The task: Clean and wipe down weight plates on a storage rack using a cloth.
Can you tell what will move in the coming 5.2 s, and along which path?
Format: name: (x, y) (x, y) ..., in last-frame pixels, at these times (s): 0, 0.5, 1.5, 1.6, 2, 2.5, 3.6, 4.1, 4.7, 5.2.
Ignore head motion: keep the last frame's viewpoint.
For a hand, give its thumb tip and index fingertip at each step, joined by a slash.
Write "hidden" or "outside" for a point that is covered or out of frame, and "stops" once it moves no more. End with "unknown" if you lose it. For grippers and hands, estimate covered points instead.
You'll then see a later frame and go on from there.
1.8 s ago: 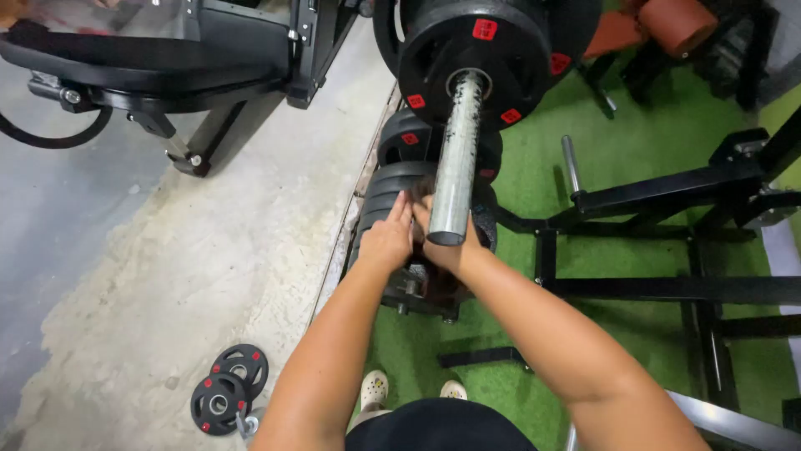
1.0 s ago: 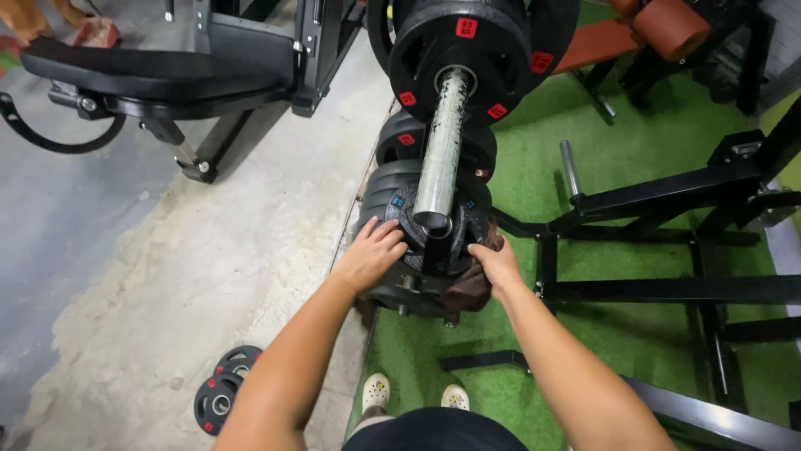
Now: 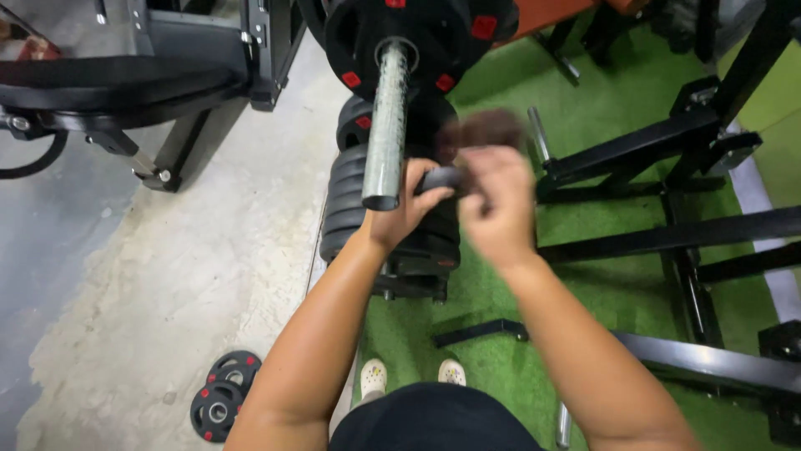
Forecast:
brown cloth: (482, 135) (478, 138) (473, 155) (475, 152) (473, 219) (429, 149) (456, 230) (461, 239) (453, 231) (456, 158)
black weight plate with blue labels: (438, 183) (429, 177) (424, 192) (423, 194) (424, 201) (419, 204) (426, 203) (412, 207) (424, 203) (421, 204)
left hand: (449, 192)/(436, 171) (432, 185)/(418, 163) (410, 221)/(384, 182) (408, 228)/(392, 209) (415, 219)/(394, 201) (421, 206)/(400, 170) (407, 220)/(383, 184) (377, 207)/(367, 194) (413, 196)/(390, 191) (414, 202)/(395, 194)
right hand: (473, 189)/(479, 155) (462, 188)/(467, 153) (453, 187)/(472, 140) (452, 190)/(469, 147) (458, 198)/(471, 161) (434, 201)/(416, 164) (463, 193)/(459, 164) (462, 201)/(457, 169) (465, 187)/(466, 158) (454, 197)/(448, 156)

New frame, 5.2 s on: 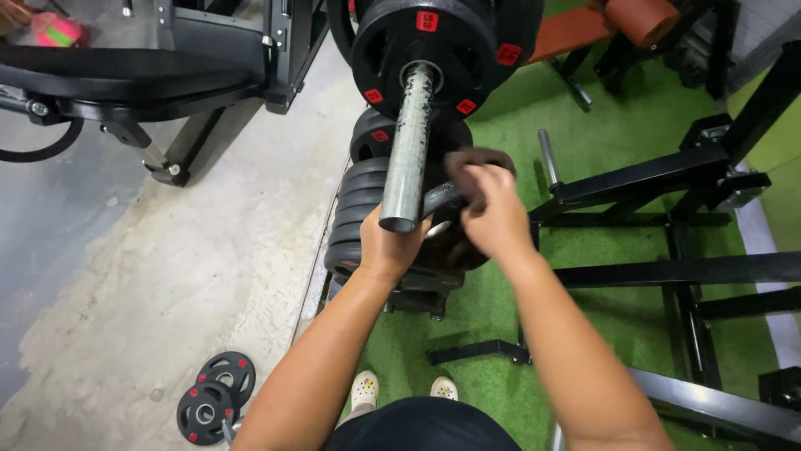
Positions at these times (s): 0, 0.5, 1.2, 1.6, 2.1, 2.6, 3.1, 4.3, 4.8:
brown cloth: (476, 173) (482, 238) (460, 157) (474, 187) (466, 166) (495, 150) (491, 152) (500, 291) (475, 242)
black weight plate with blue labels: (438, 215) (437, 217) (430, 216) (437, 213) (436, 210) (443, 208) (449, 200) (476, 216) (452, 156)
left hand: (431, 213)/(413, 203) (404, 253)/(386, 227) (433, 217)/(418, 205) (421, 226)/(414, 215) (437, 218)/(424, 192) (437, 235)/(418, 210) (439, 228)/(429, 196) (438, 232)/(400, 206) (414, 151)/(382, 125)
right hand: (470, 211)/(468, 170) (474, 207)/(484, 171) (445, 213)/(436, 173) (470, 205)/(473, 169) (464, 206)/(448, 167) (478, 192)/(471, 153) (490, 189)/(486, 147) (548, 218)/(541, 190) (510, 169)/(519, 159)

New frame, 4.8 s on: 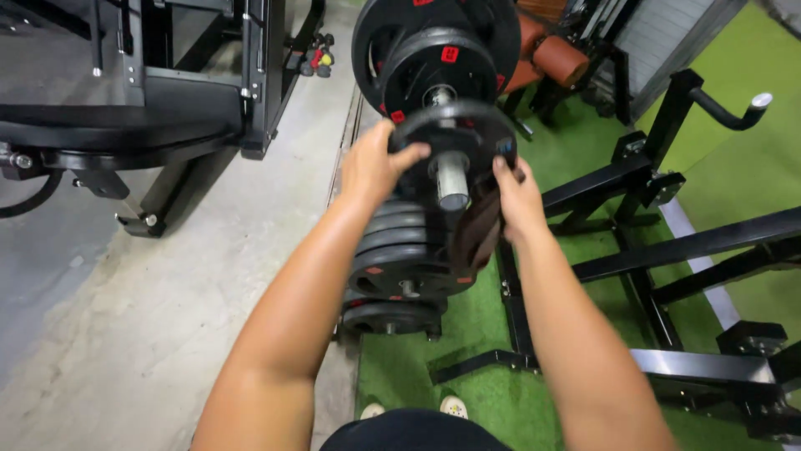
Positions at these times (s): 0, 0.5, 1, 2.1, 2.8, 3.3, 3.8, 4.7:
brown cloth: (478, 228) (486, 169) (476, 162) (342, 379) outside outside outside outside
black weight plate with blue labels: (452, 155) (439, 132) (433, 127) hidden hidden hidden hidden hidden
left hand: (427, 149)/(395, 134) (391, 183)/(404, 168) (381, 178)/(400, 155) (329, 379)/(314, 368) outside outside outside outside
right hand: (498, 161)/(502, 154) (480, 215)/(459, 184) (478, 196)/(453, 167) (334, 329)/(309, 314) (291, 437)/outside outside outside outside

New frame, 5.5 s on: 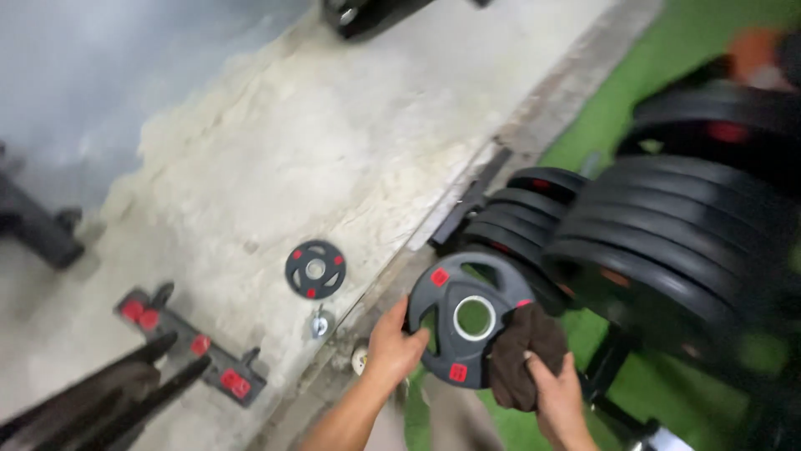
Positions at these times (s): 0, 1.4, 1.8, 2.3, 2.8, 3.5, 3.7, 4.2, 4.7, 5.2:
brown cloth: (526, 353) outside outside outside outside outside outside outside outside outside
black weight plate with red labels: (473, 318) outside outside outside outside outside outside outside outside outside
left hand: (423, 329)/(411, 297) (759, 362)/outside (733, 307)/(770, 263) (788, 322)/outside (753, 340)/(769, 311) outside (748, 406)/outside (768, 393)/outside outside outside
right hand: (530, 356)/(541, 340) outside outside outside outside outside outside outside outside outside

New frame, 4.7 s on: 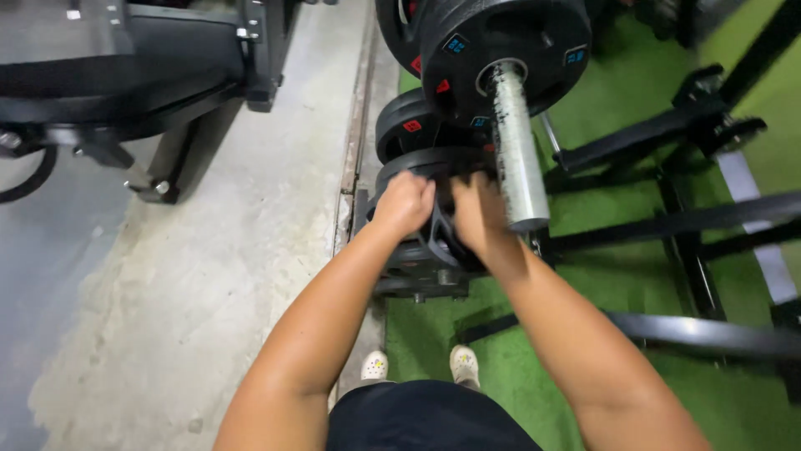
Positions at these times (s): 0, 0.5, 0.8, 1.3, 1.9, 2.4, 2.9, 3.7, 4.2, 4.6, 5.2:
brown cloth: (468, 188) (479, 272) (476, 194) (488, 241) (483, 238) (503, 234) (504, 245) (511, 274) (513, 246) (508, 250) (500, 247)
black weight plate with red labels: (441, 223) (478, 208) (463, 206) (476, 203) (475, 204) (480, 204) (479, 204) (479, 198) (473, 201) (472, 204) (462, 201)
left hand: (433, 188)/(428, 192) (429, 197)/(451, 178) (437, 225)/(455, 170) (437, 251)/(450, 167) (437, 252)/(448, 169) (444, 252)/(450, 167) (446, 252)/(450, 167) (442, 259)/(433, 170) (423, 259)/(390, 196) (420, 262)/(394, 208) (449, 228)/(404, 215)
right hand: (463, 195)/(459, 170) (498, 303)/(470, 272) (476, 201)/(484, 155) (515, 266)/(475, 238) (480, 281)/(460, 244) (483, 271)/(476, 233) (498, 258)/(499, 236) (506, 261)/(539, 214) (482, 262)/(528, 220) (492, 260)/(514, 222) (482, 261)/(496, 225)

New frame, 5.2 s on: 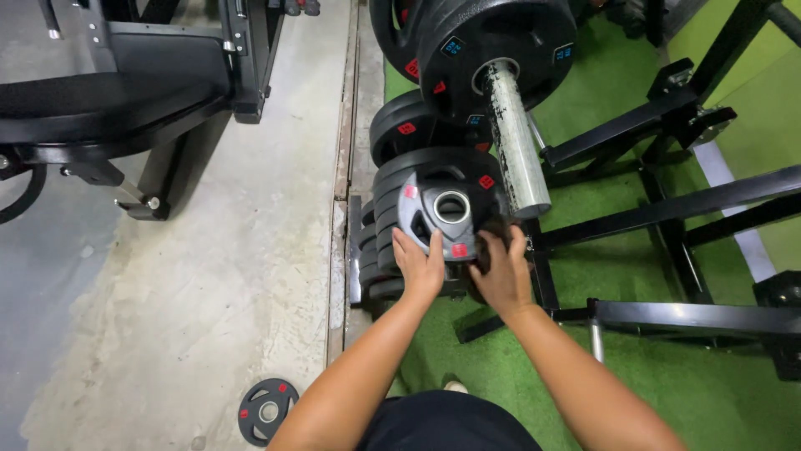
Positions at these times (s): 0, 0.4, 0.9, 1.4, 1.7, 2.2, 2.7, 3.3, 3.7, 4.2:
brown cloth: (491, 251) (501, 233) (462, 185) (449, 231) (485, 225) (464, 211) (484, 251) (517, 185) (501, 189) (509, 165)
black weight plate with red labels: (451, 208) (442, 203) (441, 208) (443, 222) (457, 225) (456, 230) (449, 219) (462, 214) (468, 219) (459, 216)
left hand: (439, 235)/(395, 225) (420, 230)/(383, 215) (414, 229)/(385, 196) (408, 212)/(408, 175) (421, 205)/(428, 170) (422, 207)/(411, 186) (449, 235)/(391, 211) (519, 249)/(465, 215) (506, 277)/(485, 222) (478, 286)/(473, 229)
right hand: (474, 265)/(485, 230) (524, 199)/(552, 171) (474, 218)/(450, 202) (462, 274)/(447, 252) (487, 241)/(480, 208) (484, 237)/(469, 213) (504, 284)/(483, 249) (523, 182)/(518, 158) (499, 203)/(490, 180) (466, 195)/(457, 170)

